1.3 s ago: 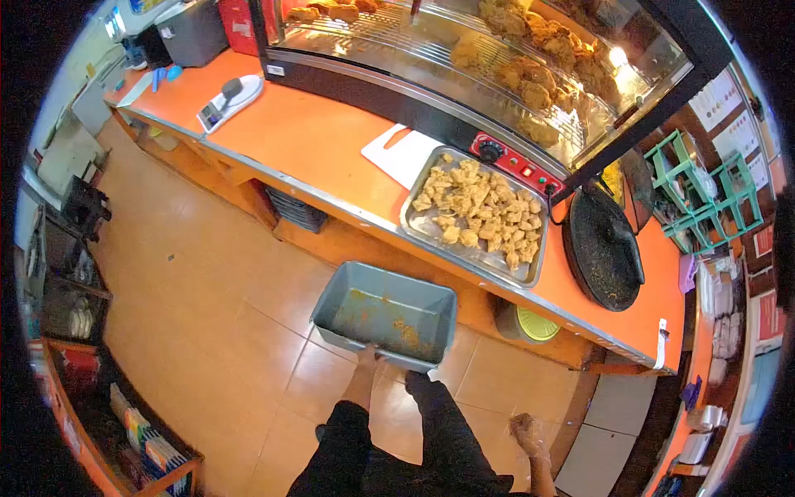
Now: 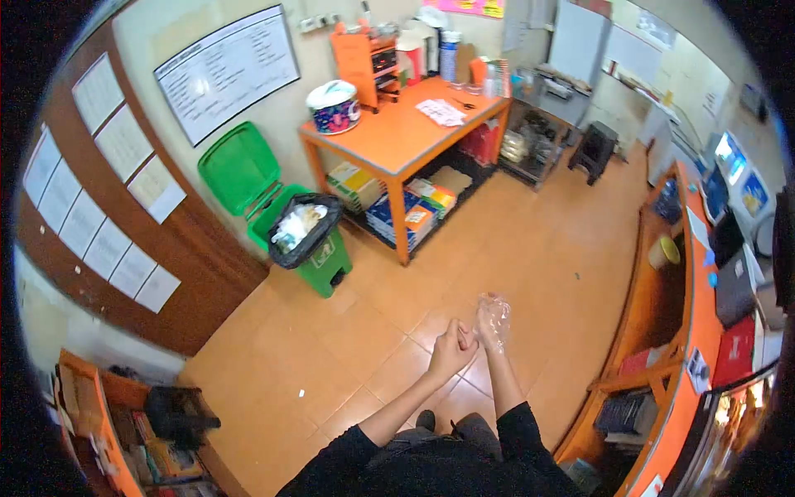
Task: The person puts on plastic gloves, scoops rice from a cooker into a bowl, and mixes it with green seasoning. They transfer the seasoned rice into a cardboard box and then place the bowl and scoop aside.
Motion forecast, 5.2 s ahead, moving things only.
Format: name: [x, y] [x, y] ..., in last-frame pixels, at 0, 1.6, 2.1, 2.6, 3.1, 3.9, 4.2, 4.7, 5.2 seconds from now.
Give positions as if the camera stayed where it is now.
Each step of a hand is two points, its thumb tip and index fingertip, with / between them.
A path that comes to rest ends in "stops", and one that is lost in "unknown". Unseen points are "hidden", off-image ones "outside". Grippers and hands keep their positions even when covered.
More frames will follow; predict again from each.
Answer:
left hand: [477, 342]/[467, 328] [283, 233]/[285, 239] [293, 229]/[289, 232] [345, 228]/[342, 231] [393, 268]/[389, 270] [428, 342]/[426, 340] [413, 359]/[416, 364] [539, 313]/[542, 314] [570, 300]/[569, 301]
right hand: [481, 306]/[485, 299] [335, 265]/[337, 267] [373, 338]/[374, 332] [364, 386]/[361, 382] [365, 384]/[362, 379] [339, 358]/[340, 363] [382, 361]/[378, 367] [518, 348]/[522, 353] [493, 422]/[493, 421]

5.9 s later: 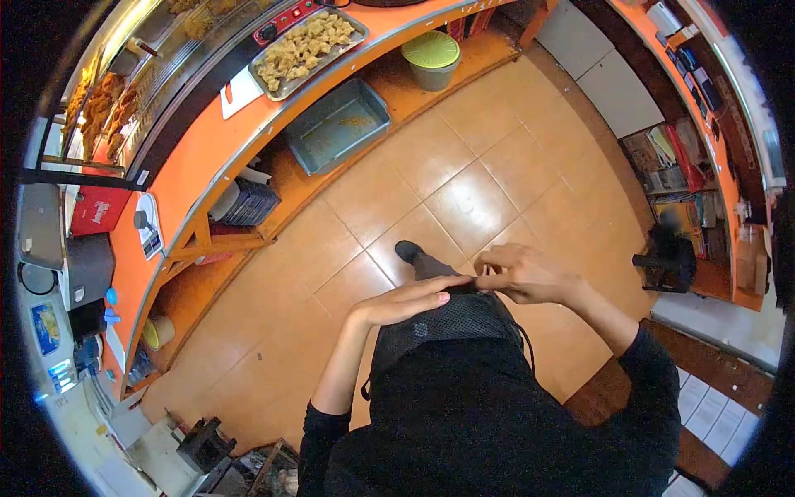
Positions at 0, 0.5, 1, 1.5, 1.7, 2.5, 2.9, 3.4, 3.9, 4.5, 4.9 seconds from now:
left hand: [449, 299]/[467, 282] [420, 259]/[440, 239] [469, 258]/[472, 232] [474, 267]/[482, 226] [467, 280]/[480, 225] [457, 290]/[462, 212] [459, 268]/[469, 237] [446, 255]/[456, 230] [441, 253]/[450, 229] [438, 258]/[448, 232] [440, 252]/[447, 231]
right hand: [493, 289]/[479, 283] [448, 241]/[438, 231] [509, 272]/[507, 269] [494, 265]/[488, 257] [496, 258]/[483, 249] [471, 265]/[466, 226] [482, 255]/[470, 240] [485, 231]/[472, 219] [479, 226]/[471, 216] stops

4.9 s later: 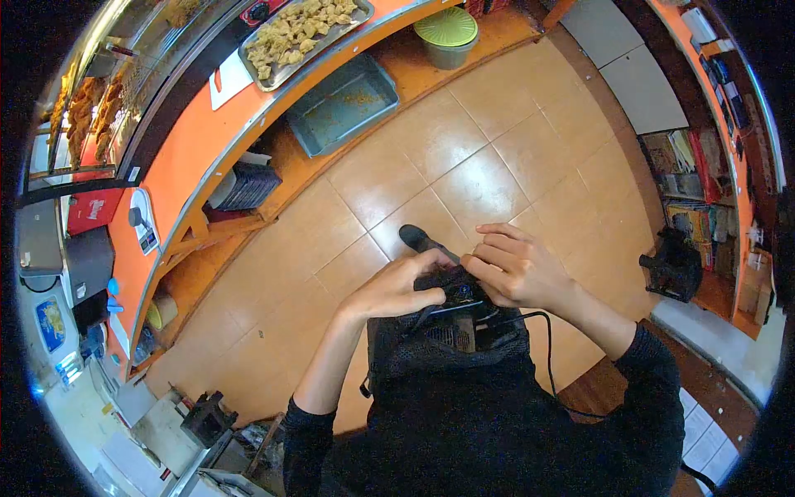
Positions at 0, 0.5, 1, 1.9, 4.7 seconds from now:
left hand: [442, 296]/[452, 266] [380, 230]/[430, 247] [381, 321]/[377, 320] [543, 297]/[545, 292] unknown
right hand: [482, 275]/[473, 266] [415, 272]/[392, 279] [424, 250]/[424, 248] [576, 339]/[562, 335] unknown

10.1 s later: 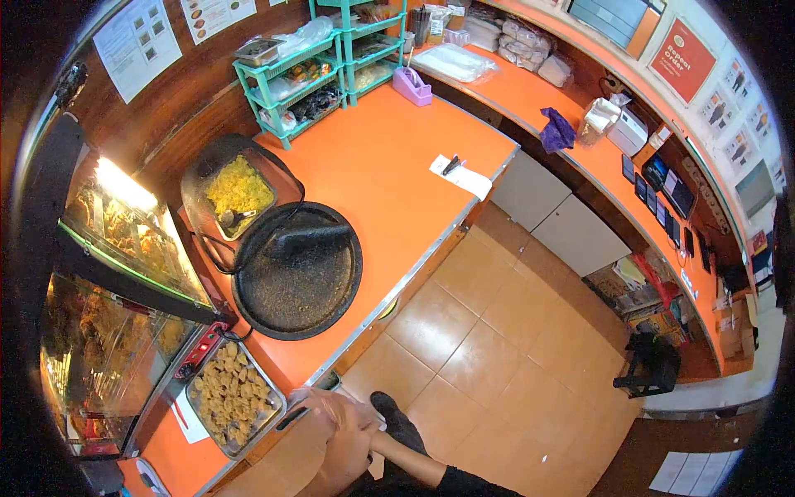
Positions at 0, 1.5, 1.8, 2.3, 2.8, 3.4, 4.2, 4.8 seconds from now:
left hand: [364, 454]/[378, 424] [365, 425]/[358, 429] [338, 430]/[330, 425] outside outside unknown
right hand: [318, 417]/[309, 394] [346, 386]/[344, 374] [325, 413]/[325, 388] [209, 492]/[210, 483] unknown

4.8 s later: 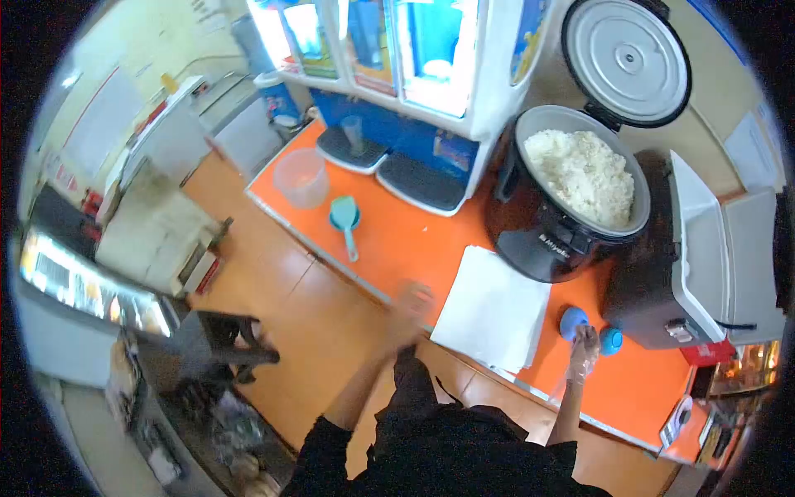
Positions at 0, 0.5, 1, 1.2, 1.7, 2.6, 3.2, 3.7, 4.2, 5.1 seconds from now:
blue rice scoop: [574, 326] [598, 329] [604, 162] [587, 167] [575, 192] [504, 179] [494, 298] hidden hidden hidden
translucent plastic bowl: [302, 178] [294, 170] [443, 246] [488, 263] [473, 254] [478, 222] [347, 327] outside outside outside
left hand: [420, 305]/[419, 305] [280, 179]/[282, 179] [407, 255]/[408, 236] [461, 281]/[457, 259] [446, 286]/[466, 268] [459, 250]/[436, 218] [342, 363]/[342, 338] outside outside outside
right hand: [575, 337]/[582, 323] [591, 343]/[614, 333] [604, 168]/[620, 158] [580, 173]/[598, 167] [576, 184]/[597, 203] [506, 217]/[535, 151] [496, 314]/[515, 285] [273, 387]/[277, 381] outside outside

